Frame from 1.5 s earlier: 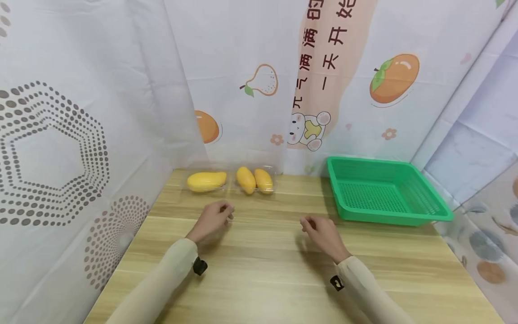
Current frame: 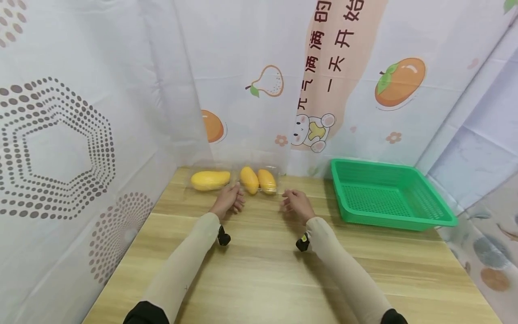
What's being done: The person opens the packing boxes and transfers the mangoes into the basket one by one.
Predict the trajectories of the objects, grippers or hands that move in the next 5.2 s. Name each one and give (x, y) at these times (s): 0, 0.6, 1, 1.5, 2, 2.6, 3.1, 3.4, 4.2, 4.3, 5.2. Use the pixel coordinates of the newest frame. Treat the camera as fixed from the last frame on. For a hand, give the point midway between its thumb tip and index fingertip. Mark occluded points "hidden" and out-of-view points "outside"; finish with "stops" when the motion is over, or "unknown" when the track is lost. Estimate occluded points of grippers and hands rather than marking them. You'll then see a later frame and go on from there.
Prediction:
clear plastic clamshell box: (259, 182) (258, 181) (258, 181) (260, 185) (262, 191) (267, 204) (270, 219) (271, 228) (271, 238) stops
yellow mango: (267, 182) (267, 181) (266, 181) (268, 186) (271, 192) (277, 204) (280, 220) (282, 229) (282, 239) stops
yellow mango: (249, 180) (249, 180) (248, 180) (250, 184) (253, 190) (256, 203) (259, 218) (259, 227) (259, 236) stops
left hand: (238, 190) (237, 188) (238, 189) (237, 193) (238, 200) (241, 217) (242, 237) (241, 248) (240, 257) stops
right hand: (282, 194) (276, 191) (276, 189) (277, 196) (282, 204) (289, 219) (295, 238) (297, 250) (298, 259) (298, 260) (291, 270)

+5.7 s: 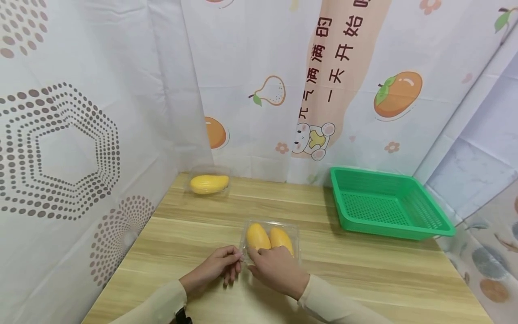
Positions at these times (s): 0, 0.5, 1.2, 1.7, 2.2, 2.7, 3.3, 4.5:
right hand: (250, 268) (244, 264) (245, 262) (244, 262) (243, 258) (247, 259) (256, 261) (280, 263)

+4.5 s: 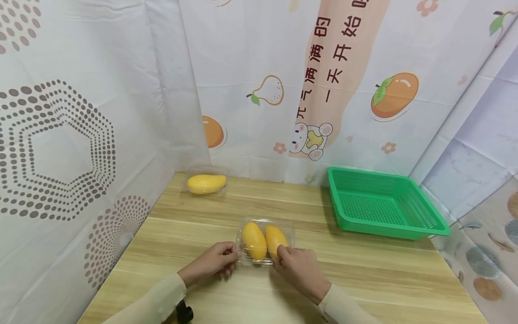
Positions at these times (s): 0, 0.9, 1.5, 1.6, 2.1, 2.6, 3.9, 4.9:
right hand: (278, 263) (278, 266) (278, 268) (279, 268) (280, 267) (285, 265) (300, 228) (298, 215)

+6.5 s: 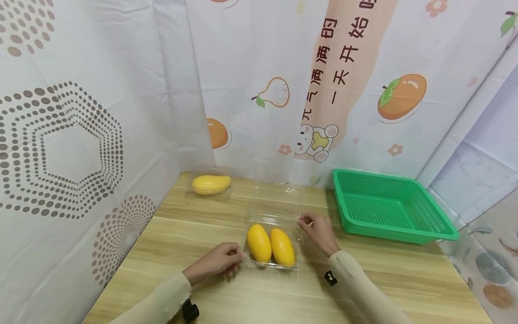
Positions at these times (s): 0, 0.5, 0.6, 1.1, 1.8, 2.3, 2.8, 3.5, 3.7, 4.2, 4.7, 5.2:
yellow mango: (282, 248) (282, 248) (282, 248) (282, 248) (282, 248) (280, 247) (278, 244) (278, 243) (277, 242) (275, 240) (276, 239) (278, 236)
right hand: (297, 224) (297, 226) (297, 226) (296, 228) (293, 234) (282, 253) (278, 258) (278, 256) (276, 250) (276, 247) (275, 244) (277, 239)

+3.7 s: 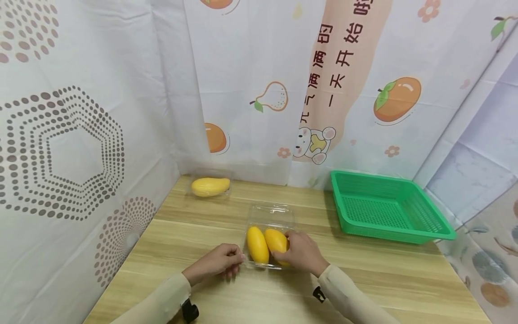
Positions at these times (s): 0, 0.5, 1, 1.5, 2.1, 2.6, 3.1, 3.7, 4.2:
yellow mango: (277, 242) (275, 240) (275, 239) (278, 236) (281, 232) (285, 228) (291, 223) (300, 217) (307, 213)
right hand: (276, 250) (276, 247) (275, 244) (276, 240) (279, 237) (284, 232) (290, 227) (299, 220) (306, 216)

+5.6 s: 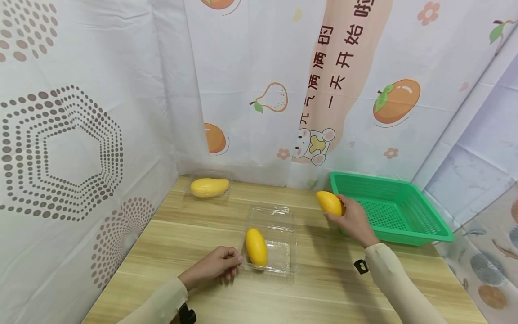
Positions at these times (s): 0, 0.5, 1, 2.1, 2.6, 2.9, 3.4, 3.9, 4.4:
yellow mango: (329, 203) (337, 202) (345, 201) (357, 205) (357, 209) (357, 210) (355, 211) (354, 214) (352, 214)
right hand: (331, 207) (337, 204) (346, 203) (358, 209) (358, 214) stops

